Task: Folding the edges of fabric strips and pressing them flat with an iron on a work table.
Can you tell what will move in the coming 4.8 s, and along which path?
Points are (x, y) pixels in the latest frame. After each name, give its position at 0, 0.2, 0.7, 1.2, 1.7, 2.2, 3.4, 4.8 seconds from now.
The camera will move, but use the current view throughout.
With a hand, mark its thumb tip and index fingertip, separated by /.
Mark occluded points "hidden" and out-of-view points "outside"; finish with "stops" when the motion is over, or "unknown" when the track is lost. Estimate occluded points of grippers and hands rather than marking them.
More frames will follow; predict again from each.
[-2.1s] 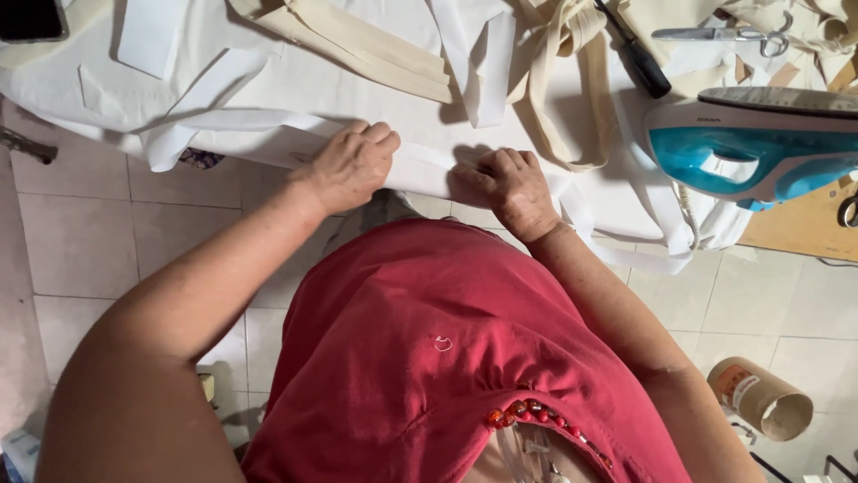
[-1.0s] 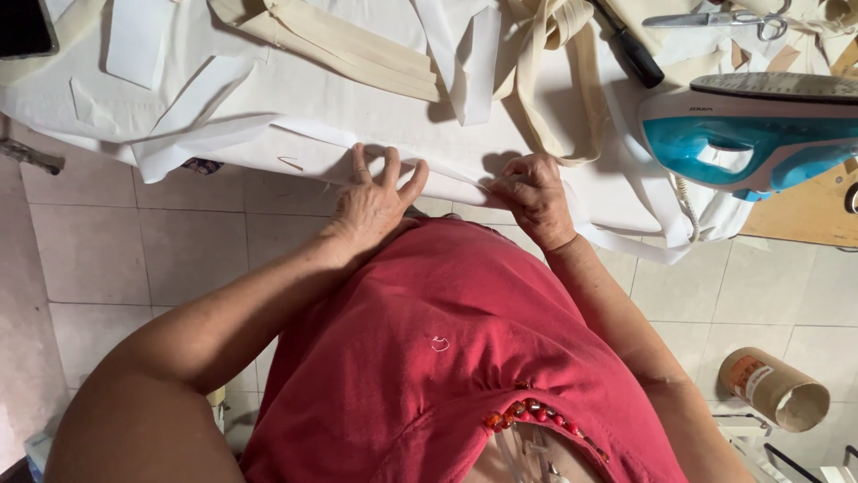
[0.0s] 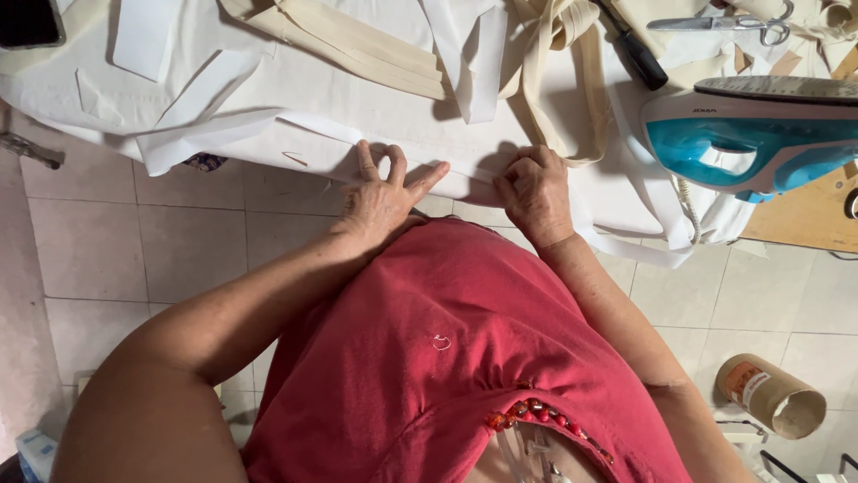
long white fabric strip: (463, 172) (431, 160) (438, 163) (433, 165) (456, 169) (515, 175) (465, 161) (452, 152)
left hand: (410, 181)/(443, 163) (412, 179)/(443, 161) (409, 190)/(430, 162) (395, 214)/(402, 160) (429, 197)/(408, 167) (495, 174)/(496, 171) (406, 147)/(410, 149) (396, 144)/(518, 163)
right hand: (497, 178)/(510, 176) (491, 179)/(478, 174) (468, 186)/(461, 182) (486, 190)/(476, 184) (520, 198)/(507, 190) (525, 192)/(529, 174) (536, 172)/(549, 169) (546, 173)/(571, 175)

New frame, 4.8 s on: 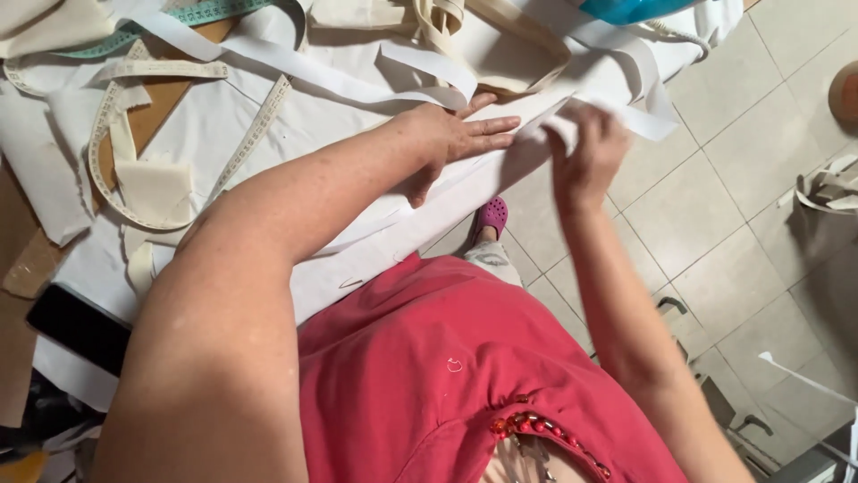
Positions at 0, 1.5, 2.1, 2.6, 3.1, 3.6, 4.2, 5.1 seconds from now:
long white fabric strip: (456, 174) (422, 186) (447, 169) (463, 159) (456, 164) (522, 129) (514, 142) (434, 169)
left hand: (413, 207)/(512, 135) (405, 206)/(505, 133) (405, 204)/(506, 129) (396, 208)/(509, 133) (395, 204)/(509, 134) (467, 201)/(513, 130) (504, 146)/(498, 150) (391, 189)/(376, 189)
right hand: (541, 122)/(563, 108) (436, 183)/(447, 179) (474, 157)/(479, 164) (510, 133)/(514, 138) (562, 118)/(566, 122) (555, 92)/(563, 102) (583, 109)/(585, 96) (727, 6)/(744, 1)

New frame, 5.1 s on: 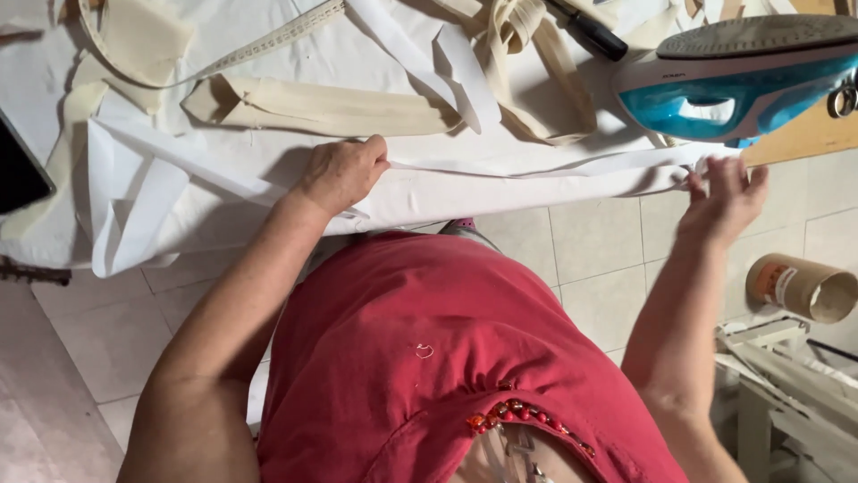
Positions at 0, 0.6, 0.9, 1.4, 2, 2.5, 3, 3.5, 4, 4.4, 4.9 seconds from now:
long white fabric strip: (436, 168) (420, 169) (418, 164) (442, 171) (430, 170) (423, 165) (418, 164) (429, 167) (454, 169) (453, 172) (476, 175)
left hand: (387, 166)/(373, 159) (382, 156)/(370, 157) (377, 156)/(370, 152) (402, 161)/(406, 168) (394, 150)/(467, 172) (373, 158)/(470, 165) (372, 161)/(470, 165) (371, 159)/(472, 165) (374, 159)/(472, 164) (374, 158)/(473, 164) (394, 158)/(476, 164)
right hand: (730, 159)/(743, 162) (473, 173)/(474, 170) (468, 168)/(482, 167) (476, 175)/(482, 173) (480, 170)/(490, 168) (451, 174)/(460, 199) (406, 162)/(418, 190) (422, 165)/(427, 188) (457, 170)/(458, 195) (513, 159)/(502, 185) (533, 168)/(535, 176)

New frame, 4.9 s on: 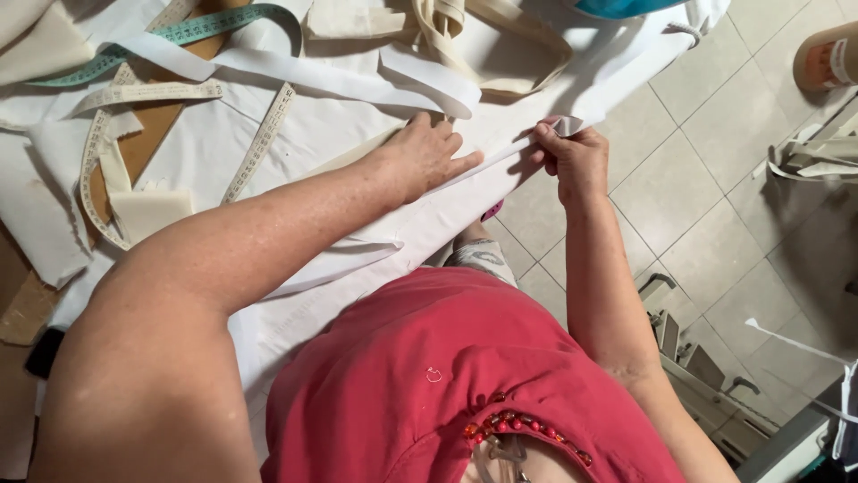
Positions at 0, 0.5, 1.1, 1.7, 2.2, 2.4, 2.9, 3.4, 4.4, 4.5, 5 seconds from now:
long white fabric strip: (485, 164) (511, 146) (531, 137) (527, 142) (521, 137) (517, 137) (525, 140) (525, 142) (473, 177) (467, 179) (434, 192)
left hand: (406, 192)/(480, 154) (440, 176)/(503, 164) (392, 202)/(514, 159) (392, 197)/(513, 162) (426, 176)/(510, 168) (432, 173)/(516, 167) (427, 171)/(515, 165) (429, 169)/(517, 164) (391, 211)/(513, 157) stops
right hand: (534, 127)/(540, 132) (542, 117)/(561, 122) (555, 109)/(564, 113) (535, 115)/(549, 120) (518, 115)/(540, 126) (528, 125)/(536, 123) (527, 125)/(540, 119) (530, 123)/(542, 112) (476, 178)/(493, 190) (475, 172)/(491, 186) (426, 201)/(447, 215)

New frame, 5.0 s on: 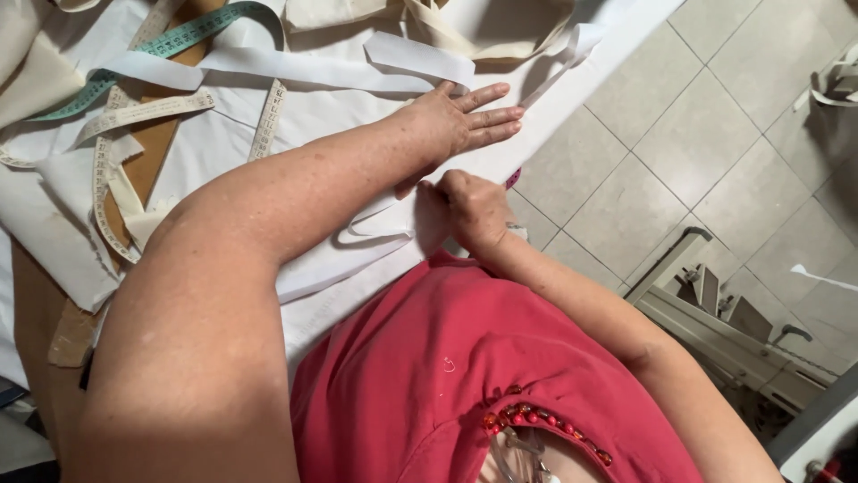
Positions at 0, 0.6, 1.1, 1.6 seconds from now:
long white fabric strip: (440, 173) (524, 103) (527, 124) (550, 109)
left hand: (393, 199)/(518, 126) (437, 152)/(518, 132) (559, 149)/(522, 90) (533, 133)/(517, 137)
right hand: (433, 184)/(457, 195) (540, 92)/(560, 90) (566, 87)/(570, 97) (668, 16)/(656, 23)

